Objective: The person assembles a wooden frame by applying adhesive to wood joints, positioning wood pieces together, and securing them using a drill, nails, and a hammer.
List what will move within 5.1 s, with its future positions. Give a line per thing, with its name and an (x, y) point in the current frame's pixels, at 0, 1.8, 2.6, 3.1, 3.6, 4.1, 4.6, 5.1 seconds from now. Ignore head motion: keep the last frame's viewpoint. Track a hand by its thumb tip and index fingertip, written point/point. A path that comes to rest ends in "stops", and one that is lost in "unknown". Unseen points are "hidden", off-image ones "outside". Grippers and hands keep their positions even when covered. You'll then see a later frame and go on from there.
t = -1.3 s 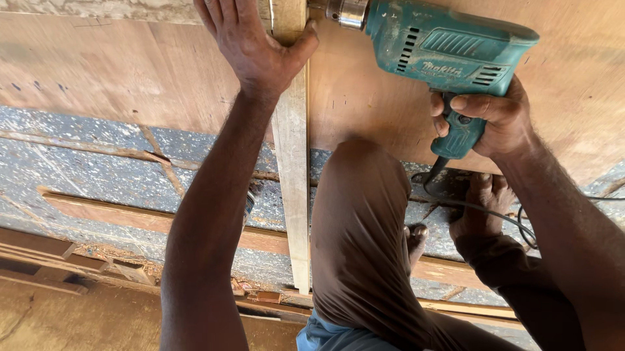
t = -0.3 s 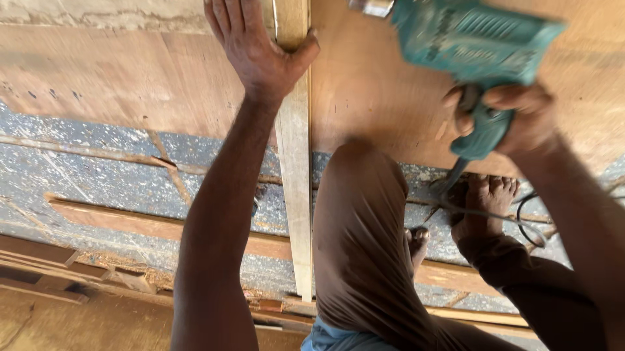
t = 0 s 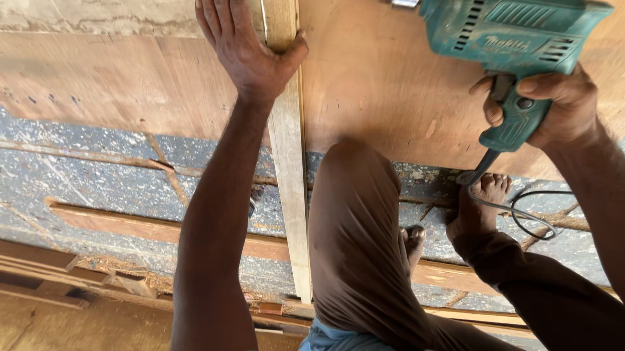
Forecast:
right hand: (517, 90)/(493, 50) (328, 14)/outside (316, 25)/(271, 18) (332, 40)/(284, 23) (322, 27)/(276, 13) (321, 21)/(280, 10) (337, 55)/(315, 46) outside

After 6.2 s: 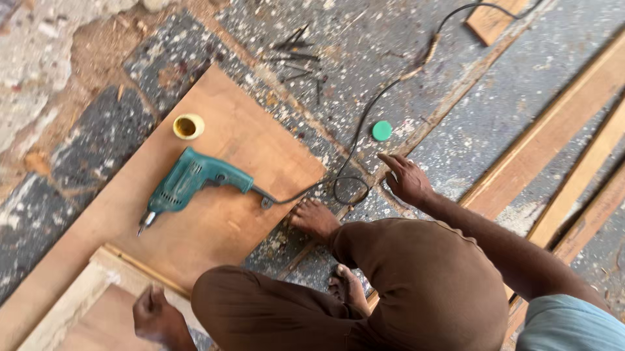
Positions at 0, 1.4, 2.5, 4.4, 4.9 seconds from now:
left hand: (158, 287)/(154, 290) (106, 258)/(95, 308) (129, 261)/(143, 267) (123, 273)/(134, 269) (120, 275)/(131, 270)
right hand: (389, 176)/(380, 153) (350, 123)/(337, 117) (276, 155)/(267, 154) unknown

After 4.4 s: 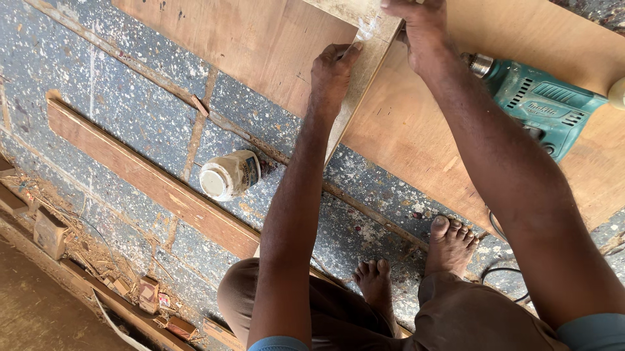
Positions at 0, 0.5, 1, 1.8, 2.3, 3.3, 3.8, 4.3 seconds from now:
left hand: (361, 44)/(354, 49) (362, 43)/(355, 46) (362, 41)/(360, 45) (359, 45)/(358, 43) (341, 70)/(333, 70) (392, 147)/(378, 127) (393, 197)/(383, 185) outside

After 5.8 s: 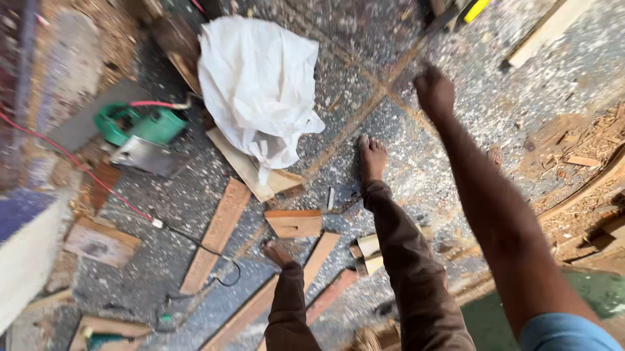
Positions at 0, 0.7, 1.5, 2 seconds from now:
hammer with wooden handle: (441, 20) (399, 64) outside outside
left hand: (257, 225)/(265, 228) (244, 240)/(252, 238) outside outside
right hand: (416, 75)/(422, 56) (390, 93)/(395, 84) outside outside

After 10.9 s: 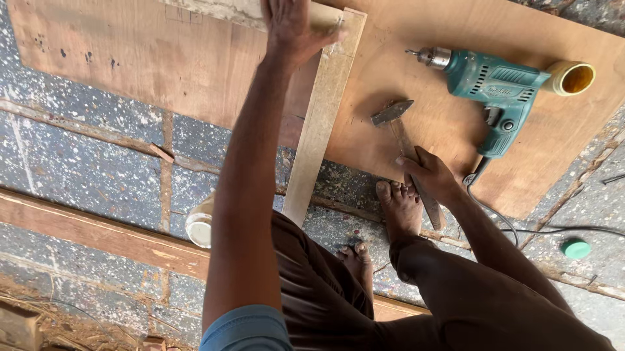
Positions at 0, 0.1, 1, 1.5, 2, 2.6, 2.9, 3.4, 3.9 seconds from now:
hammer with wooden handle: (407, 151) (407, 150) (419, 162) stops
dark metal nail: hidden hidden hidden hidden hidden (620, 180) outside (624, 130) (573, 87)
left hand: (339, 43)/outside (333, 50)/outside (293, 21)/(281, 27) (317, 53)/(305, 55) (342, 82)/(335, 81) (366, 86)/(359, 84) (369, 86)/(362, 84) (396, 86)/(393, 82) (538, 105)/(582, 46)
right hand: (400, 161)/(405, 168) (399, 161)/(406, 168) (416, 152)/(421, 137) (491, 153)/(492, 152) outside (621, 194)/outside outside (616, 138)/outside (589, 89)/(601, 85)

